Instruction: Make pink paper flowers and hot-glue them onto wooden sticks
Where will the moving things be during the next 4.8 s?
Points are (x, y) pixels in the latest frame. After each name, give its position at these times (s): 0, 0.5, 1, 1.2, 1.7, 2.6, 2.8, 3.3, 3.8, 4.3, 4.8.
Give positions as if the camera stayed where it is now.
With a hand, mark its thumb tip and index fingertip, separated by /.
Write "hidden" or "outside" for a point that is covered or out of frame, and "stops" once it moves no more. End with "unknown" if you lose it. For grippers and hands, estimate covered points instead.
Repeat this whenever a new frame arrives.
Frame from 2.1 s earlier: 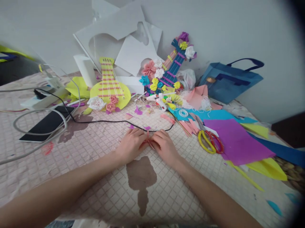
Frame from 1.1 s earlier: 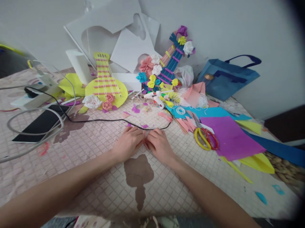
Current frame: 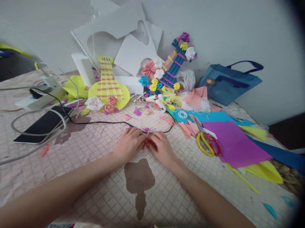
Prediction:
pink paper flower: (146, 143) (146, 144) (147, 144) (145, 144) (144, 147) (148, 149) (148, 149) (149, 149) (148, 149) (147, 145) (146, 147)
left hand: (145, 142)/(145, 143) (145, 141)/(144, 144) (146, 144)/(143, 148) (144, 142)/(141, 146) (145, 146)/(143, 149) (148, 148)/(144, 152) (147, 149)/(145, 152) (145, 149)/(144, 152) (145, 148)/(144, 151) (144, 147)/(144, 148) (146, 146)/(142, 151)
right hand: (149, 143)/(147, 143) (148, 143)/(147, 146) (151, 145)/(148, 150) (148, 144)/(146, 146) (149, 143)/(146, 144) (154, 115)/(149, 113) (159, 119)/(158, 122) (157, 134)/(155, 133) (155, 133)/(153, 135) (150, 147)/(147, 143) (149, 146)/(149, 151)

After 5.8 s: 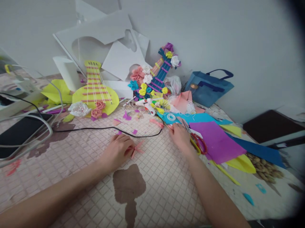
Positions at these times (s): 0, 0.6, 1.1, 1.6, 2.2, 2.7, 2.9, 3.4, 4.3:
thin wooden stick: (171, 129) (174, 131) (151, 144) (146, 147) (147, 148) (152, 148) (153, 153) (154, 150) (157, 159)
left hand: (131, 148)/(133, 152) (130, 147)/(131, 151) (131, 150)/(130, 150) (132, 151)/(133, 154) (134, 149)/(133, 152) (132, 154)/(131, 151) (134, 154)/(131, 151) (134, 152)/(133, 151) (129, 156)/(128, 157)
right hand: (172, 129)/(172, 129) (175, 132)/(170, 130) (153, 145)/(150, 147) (136, 156)/(140, 149) (141, 149)/(140, 147) (145, 151)/(143, 149) (140, 158)/(143, 156) (143, 150)/(143, 152) (143, 159)/(140, 158)

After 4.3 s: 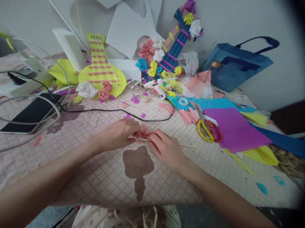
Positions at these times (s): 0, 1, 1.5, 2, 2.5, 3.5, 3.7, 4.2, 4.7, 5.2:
pink paper flower: (143, 134) (148, 137) (149, 136) (148, 136) (147, 135) stops
left hand: (137, 138)/(137, 139) (142, 144)/(145, 143) (144, 144)/(144, 146) (145, 144)/(143, 146) (144, 144)/(142, 147) (145, 145)/(140, 145) (145, 145)/(140, 145) (145, 146)/(141, 144) (146, 144)/(140, 145) (145, 145)/(143, 143)

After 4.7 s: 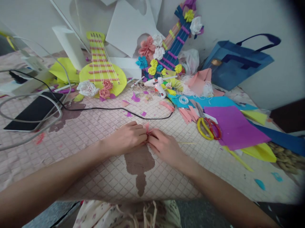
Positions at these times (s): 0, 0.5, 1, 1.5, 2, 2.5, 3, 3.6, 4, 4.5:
left hand: (147, 141)/(141, 143) (146, 142)/(144, 141) (146, 135)/(147, 134) (147, 137)/(146, 137) (148, 139)/(145, 140) (150, 140)/(144, 142) (150, 140)/(146, 142) (147, 139)/(148, 139) (148, 138)/(145, 140) (148, 138)/(145, 140)

